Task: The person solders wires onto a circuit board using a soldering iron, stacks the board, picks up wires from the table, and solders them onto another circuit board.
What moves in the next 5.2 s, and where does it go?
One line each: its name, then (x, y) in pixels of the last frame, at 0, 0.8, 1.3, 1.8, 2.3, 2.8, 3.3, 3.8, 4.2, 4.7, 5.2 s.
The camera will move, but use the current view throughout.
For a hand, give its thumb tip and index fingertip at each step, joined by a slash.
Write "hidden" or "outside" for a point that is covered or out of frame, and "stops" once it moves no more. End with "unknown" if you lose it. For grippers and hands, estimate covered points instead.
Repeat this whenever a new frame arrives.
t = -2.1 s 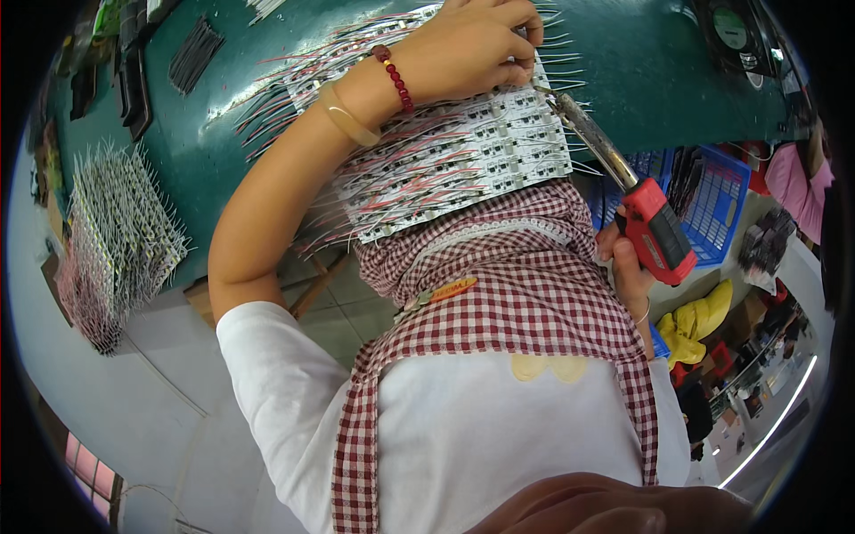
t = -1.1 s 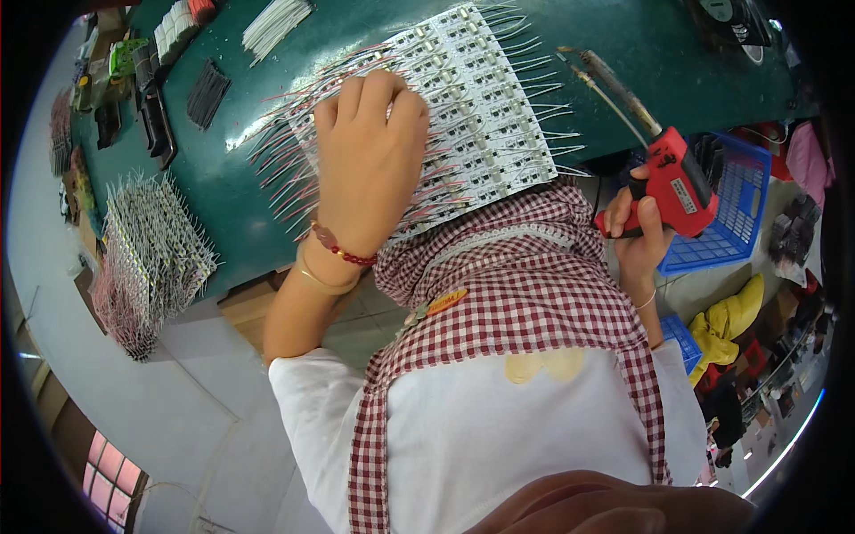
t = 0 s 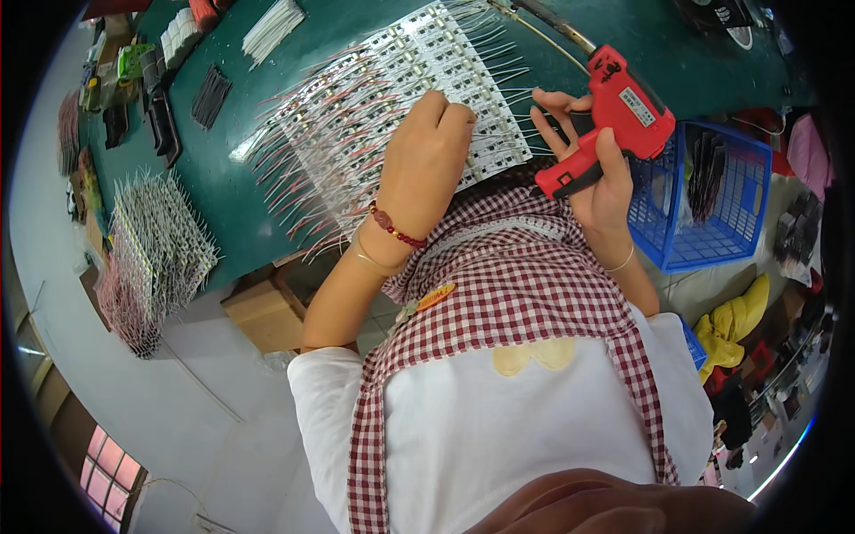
red soldering gun: (628, 104) (610, 101) (609, 103) (603, 109) (596, 106) (602, 101) (607, 104) stops
left hand: (464, 125)/(466, 119) (436, 119)/(420, 122) (445, 113)/(432, 112) (450, 157)/(465, 125) (445, 154)/(463, 125) (433, 146)/(446, 128) (472, 127)/(470, 120) (435, 140)/(432, 111) (430, 135)/(432, 111) (492, 137)/(484, 133) (440, 150)/(434, 151)
right hand: (610, 128)/(575, 103) (586, 125)/(563, 101) (584, 128)/(562, 101) (576, 136)/(559, 99) (569, 131)/(557, 103) (575, 128)/(557, 99) (582, 128)/(561, 104) stops

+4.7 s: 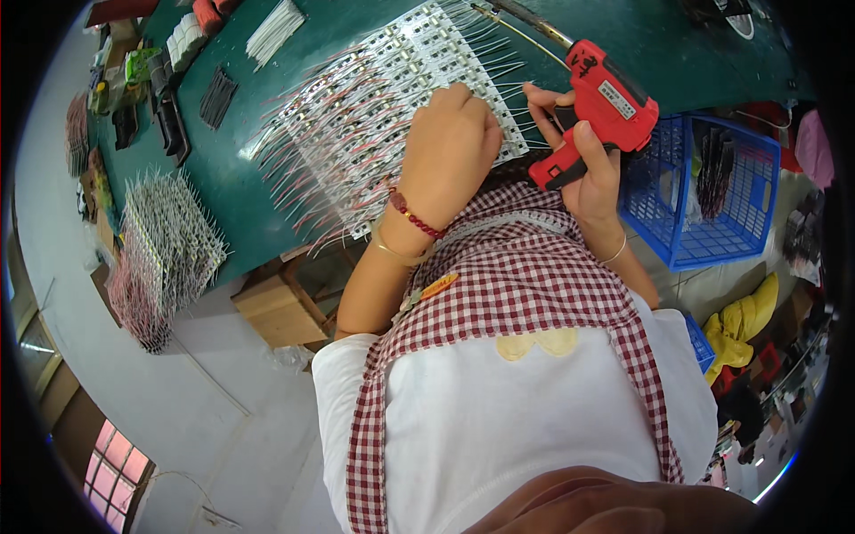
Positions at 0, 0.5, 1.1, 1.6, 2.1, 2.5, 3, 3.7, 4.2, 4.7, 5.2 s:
left hand: (492, 132)/(484, 128) (442, 146)/(435, 147) (447, 173)/(463, 147) (500, 150)/(495, 141) (470, 158)/(464, 131) (445, 158)/(440, 133) (443, 180)/(468, 162) (503, 157)/(500, 146) (502, 165)/(496, 167) (417, 172)/(402, 177) (455, 166)/(423, 125)

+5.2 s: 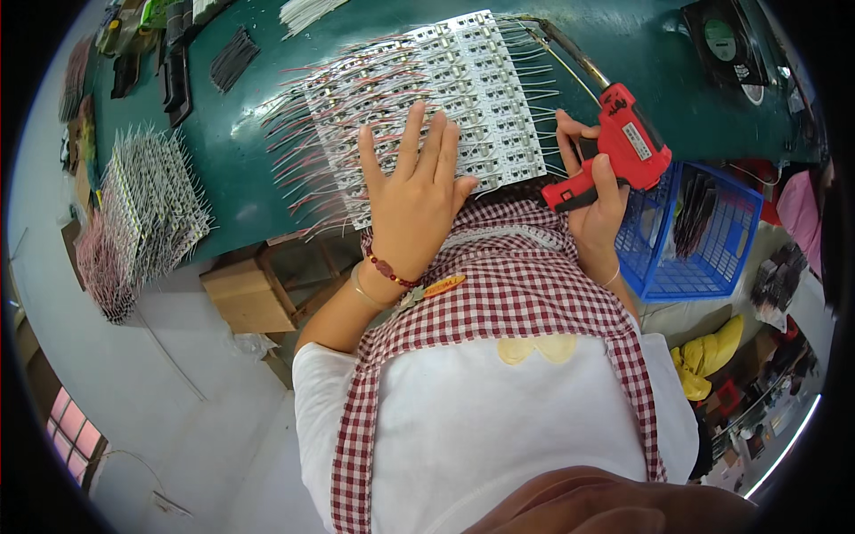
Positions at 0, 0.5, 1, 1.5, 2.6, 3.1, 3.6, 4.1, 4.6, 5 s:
red soldering gun: (629, 138) (656, 146) (699, 150) (706, 156) (733, 186) (709, 184) (683, 183) (690, 187) (633, 170) (628, 167)
small bunch of red wires: hidden hidden outside outside outside outside (456, 9) outside (492, 56) (494, 57)
left hand: (473, 176)/(451, 130) outside outside outside (458, 5)/(462, 2) outside (449, 14)/(453, 5) outside (454, 59)/(484, 55) (460, 63)/(490, 55)
right hand: (602, 155)/(589, 129) (632, 161)/(615, 134) (677, 161)/(657, 129) (685, 173)/(663, 140) (717, 204)/(694, 162) unknown

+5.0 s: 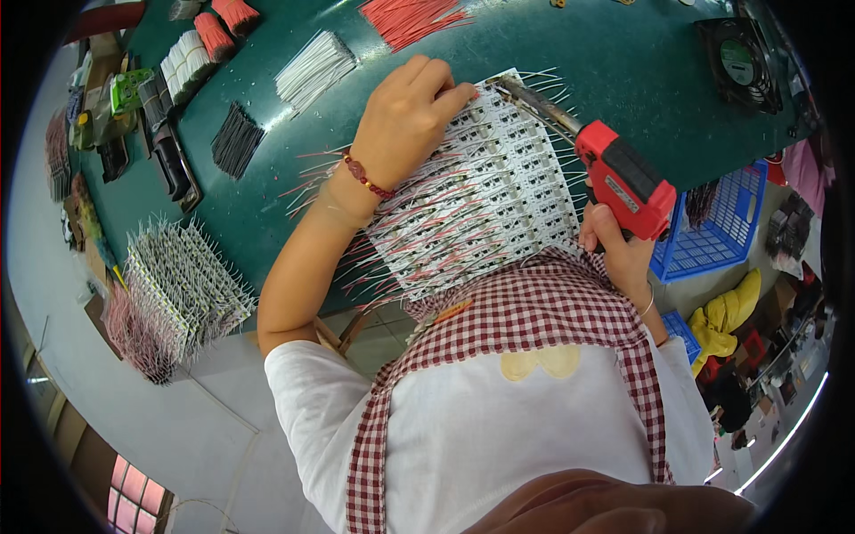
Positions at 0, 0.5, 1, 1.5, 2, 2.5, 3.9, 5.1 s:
red soldering gun: (623, 180) (616, 186) (624, 186) (645, 197) (632, 199) (640, 197) (645, 198) (632, 212)
small bunch of red wires: (477, 91) (481, 91) (483, 90) (492, 99) (493, 104) (493, 104) (492, 109) (499, 113)
left hand: (444, 102)/(473, 90) (448, 105)/(474, 91) (455, 106)/(478, 92) (462, 112)/(479, 101) (464, 114)/(490, 105) (469, 114)/(485, 107) (468, 114)/(484, 107) (475, 124)/(495, 115)
right hand: (589, 209)/(587, 213) (578, 218)/(584, 189) (583, 218)/(589, 194) (613, 219)/(608, 186) (603, 225)/(598, 204) (604, 223)/(602, 198) (611, 222)/(607, 186) (602, 237)/(599, 200)

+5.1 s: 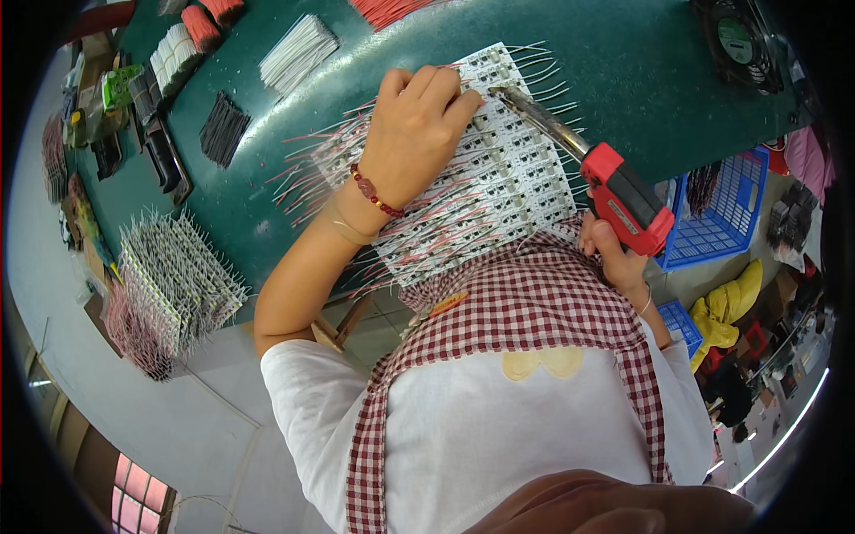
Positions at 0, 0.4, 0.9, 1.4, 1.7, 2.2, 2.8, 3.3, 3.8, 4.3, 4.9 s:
red soldering gun: (624, 199) (636, 205) (620, 204) (616, 207) (614, 208) (623, 208) (621, 208) (611, 213) (613, 215) (620, 223) (610, 225)
small bunch of red wires: (481, 97) (484, 112) (482, 110) (483, 109) (483, 109) (479, 108) (478, 122) (474, 118) (475, 115) (482, 132) (478, 127)
left hand: (456, 109)/(477, 99) (460, 119)/(478, 108) (463, 130)/(473, 115) (457, 126)/(479, 110) (457, 126)/(480, 110) (457, 125)/(469, 111) (453, 128)/(470, 120) (451, 134)/(471, 121) (450, 130)/(469, 119) (460, 149)/(474, 131) (450, 146)/(475, 129)
right hand: (591, 225)/(588, 187) (605, 230)/(601, 189) (588, 229)/(584, 230) (581, 231)/(578, 229) (581, 232)/(577, 226) (586, 231)/(584, 233) (590, 231)/(587, 222) (579, 238)/(575, 229) (576, 241)/(573, 226) (586, 245)/(582, 230) (573, 249)/(573, 241)

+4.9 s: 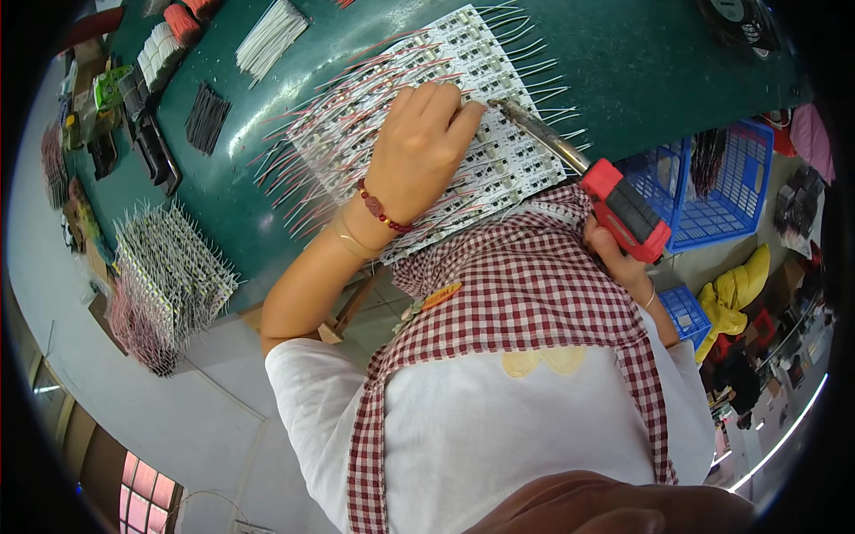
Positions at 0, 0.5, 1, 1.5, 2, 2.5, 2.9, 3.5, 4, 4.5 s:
red soldering gun: (623, 210) (620, 208) (631, 210) (626, 220) (627, 223) (617, 223) (630, 222) (626, 229) stops
small bunch of red wires: (484, 107) (482, 106) (481, 105) (485, 119) (482, 117) (481, 117) (479, 116) (483, 132) stops
left hand: (454, 127)/(480, 108) (452, 125)/(477, 108) (460, 125)/(471, 108) (462, 143)/(476, 122) (461, 142)/(473, 122) (459, 140)/(469, 122) (453, 131)/(472, 116) (464, 153)/(476, 134) stops
right hand: (584, 234)/(584, 225) (584, 234)/(582, 224) (595, 234)/(590, 220) (587, 244)/(586, 235) (588, 246)/(587, 233) (582, 244)/(583, 230) (587, 246)/(586, 233) stops

